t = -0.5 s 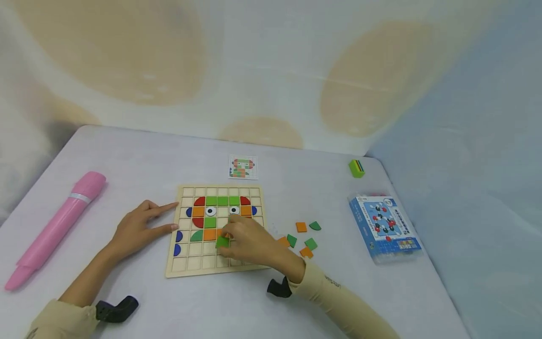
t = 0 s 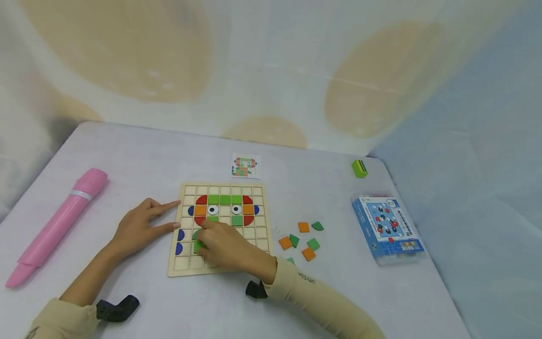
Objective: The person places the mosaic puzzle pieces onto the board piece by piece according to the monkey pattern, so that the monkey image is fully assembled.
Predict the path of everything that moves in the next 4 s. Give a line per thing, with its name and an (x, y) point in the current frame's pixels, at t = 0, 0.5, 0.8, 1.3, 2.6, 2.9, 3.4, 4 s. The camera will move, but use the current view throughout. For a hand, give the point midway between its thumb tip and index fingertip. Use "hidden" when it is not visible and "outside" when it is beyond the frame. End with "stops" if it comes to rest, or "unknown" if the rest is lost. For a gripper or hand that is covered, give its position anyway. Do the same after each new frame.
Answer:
pale green square tile: (290, 261) (290, 261) (290, 261) (290, 261) (265, 253) (227, 247) (211, 247) (211, 247)
right hand: (200, 250) (197, 250) (236, 235) (292, 231) (266, 256) (229, 249) (215, 249) (224, 242)

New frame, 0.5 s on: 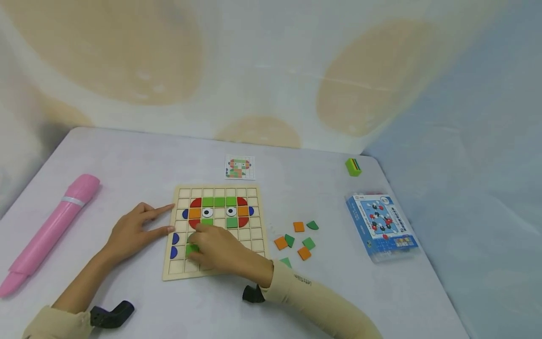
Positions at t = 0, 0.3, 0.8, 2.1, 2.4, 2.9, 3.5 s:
pale green square tile: (285, 262) (285, 262) (285, 262) (260, 254) (222, 249) (206, 249) (206, 249)
right hand: (191, 253) (231, 237) (287, 231) (261, 257) (225, 251) (211, 251) (218, 244)

